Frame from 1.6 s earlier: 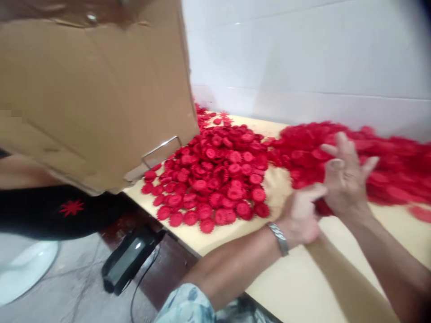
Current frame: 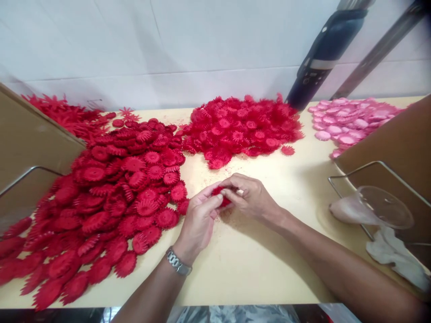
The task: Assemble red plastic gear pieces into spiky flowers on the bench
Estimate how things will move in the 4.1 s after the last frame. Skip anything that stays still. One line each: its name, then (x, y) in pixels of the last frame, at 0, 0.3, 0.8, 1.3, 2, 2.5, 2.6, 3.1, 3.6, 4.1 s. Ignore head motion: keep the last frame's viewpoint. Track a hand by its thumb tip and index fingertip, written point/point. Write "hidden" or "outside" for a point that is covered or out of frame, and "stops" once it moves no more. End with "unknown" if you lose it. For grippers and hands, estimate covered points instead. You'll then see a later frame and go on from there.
stack of red spiky flower pieces: (222, 196) (219, 199) (213, 200) (220, 196) (213, 192) (214, 195) (214, 194) (202, 195) (211, 198) (207, 197)
red spiky flower piece: hidden hidden (243, 172) (232, 166) stops
red spiky flower piece: hidden hidden hidden hidden hidden (224, 184) (225, 183) (233, 172) (227, 187) (224, 189)
left hand: (227, 197)/(229, 182) (227, 196)/(225, 184) (222, 195)/(219, 187) (223, 194)/(225, 185) (219, 194)/(217, 186) (218, 191)/(216, 184) (217, 192)/(216, 184) (210, 193)/(209, 186) (227, 196)/(227, 193) (219, 194)/(219, 186)
right hand: (225, 191)/(219, 193) (226, 190)/(226, 195) (244, 170)/(243, 173) (220, 198)/(225, 191) (220, 196)/(223, 197) (225, 183)/(227, 189) (224, 182)/(227, 189) (232, 174)/(232, 179) (221, 190)/(233, 194) (221, 192)/(230, 198)

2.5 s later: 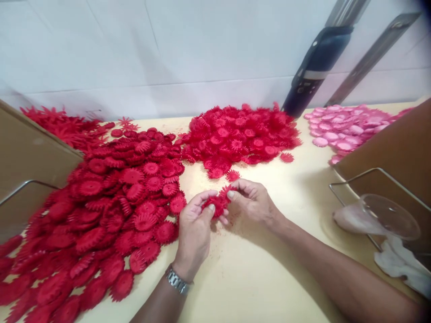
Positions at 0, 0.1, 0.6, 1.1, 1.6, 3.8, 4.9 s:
stack of red spiky flower pieces: (215, 206) (215, 206) (203, 207) (212, 211) (207, 209) (208, 211) (215, 201)
red spiky flower piece: (226, 195) (226, 194) (233, 183) (229, 198) (225, 200) (225, 206) (230, 186)
left hand: (219, 203)/(217, 194) (218, 204)/(217, 194) (211, 205)/(210, 198) (229, 208)/(228, 204) (220, 206)/(220, 197) (217, 202)/(217, 200) (219, 203)/(219, 208)
right hand: (226, 194)/(228, 200) (225, 193)/(229, 200) (233, 184)/(233, 189) (222, 201)/(235, 206) (223, 204)/(232, 210) (221, 211)/(234, 215) (233, 190)/(233, 181)

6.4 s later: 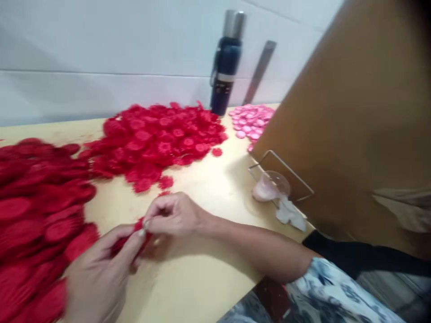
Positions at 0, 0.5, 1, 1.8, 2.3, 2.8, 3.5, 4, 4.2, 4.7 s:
stack of red spiky flower pieces: (139, 230) (143, 235) (148, 242) (130, 251) (125, 250) (129, 246) (103, 246) (110, 236) (112, 232) (128, 234)
red spiky flower piece: hidden hidden hidden hidden hidden hidden (152, 210) (161, 207) hidden hidden

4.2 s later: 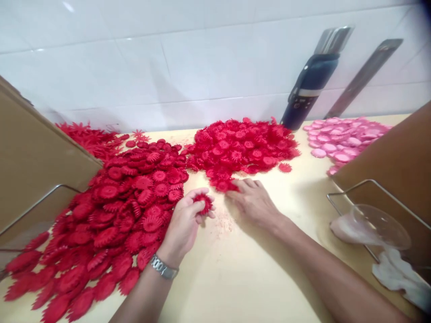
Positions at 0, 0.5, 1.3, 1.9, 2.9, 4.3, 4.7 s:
stack of red spiky flower pieces: (203, 204) (214, 208) (214, 211) (208, 212) (210, 205) (205, 204) (221, 181)
red spiky flower piece: hidden hidden (223, 203) (235, 193) (225, 206) (235, 197) hidden
left hand: (210, 202)/(209, 190) (224, 203)/(222, 204) (219, 206)/(219, 208) (213, 204)/(211, 202) (216, 203)/(212, 203) (211, 204)/(206, 205) (231, 176)/(222, 168)
right hand: (236, 198)/(229, 195) (222, 208)/(227, 207) (223, 209)/(226, 212) (235, 185)/(243, 200) (226, 206)/(228, 207) (237, 189)/(241, 197) (249, 178)/(245, 167)

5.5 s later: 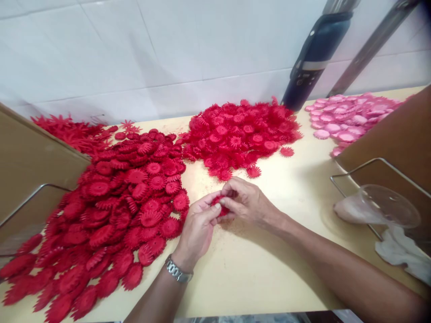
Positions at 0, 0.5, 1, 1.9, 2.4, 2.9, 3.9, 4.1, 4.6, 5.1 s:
stack of red spiky flower pieces: (221, 205) (216, 204) (224, 205) (213, 203) (213, 203) (207, 180) (221, 206) (218, 209) (221, 201) (219, 205)
left hand: (226, 204)/(230, 192) (220, 202)/(221, 193) (230, 207)/(233, 196) (220, 202)/(219, 192) (224, 202)/(222, 202) (224, 177)/(221, 180) (226, 203)/(229, 196) (223, 203)/(225, 198) (222, 201)/(229, 198) (219, 201)/(224, 195)
right hand: (223, 201)/(226, 201) (247, 169)/(242, 166) (226, 195)/(226, 201) (235, 180)/(234, 187) (226, 195)/(226, 202) (251, 168)/(245, 155) (225, 194)/(223, 201) (244, 175)/(236, 178) (217, 203)/(220, 203) (229, 190)/(226, 195)

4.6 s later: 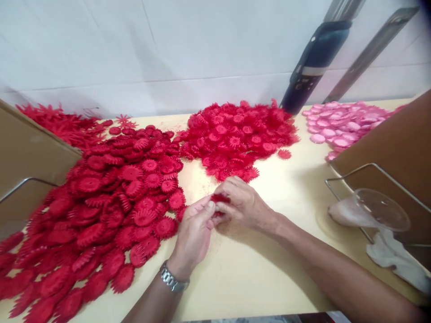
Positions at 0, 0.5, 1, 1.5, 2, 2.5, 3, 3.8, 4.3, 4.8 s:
right hand: (215, 203)/(218, 203) (228, 189)/(225, 195) (219, 199)/(221, 202) (250, 164)/(248, 164) (221, 201)/(224, 206) (246, 169)/(245, 164) (225, 193)/(229, 201) (222, 199)/(225, 205) (230, 187)/(232, 183) (235, 182)/(235, 189)

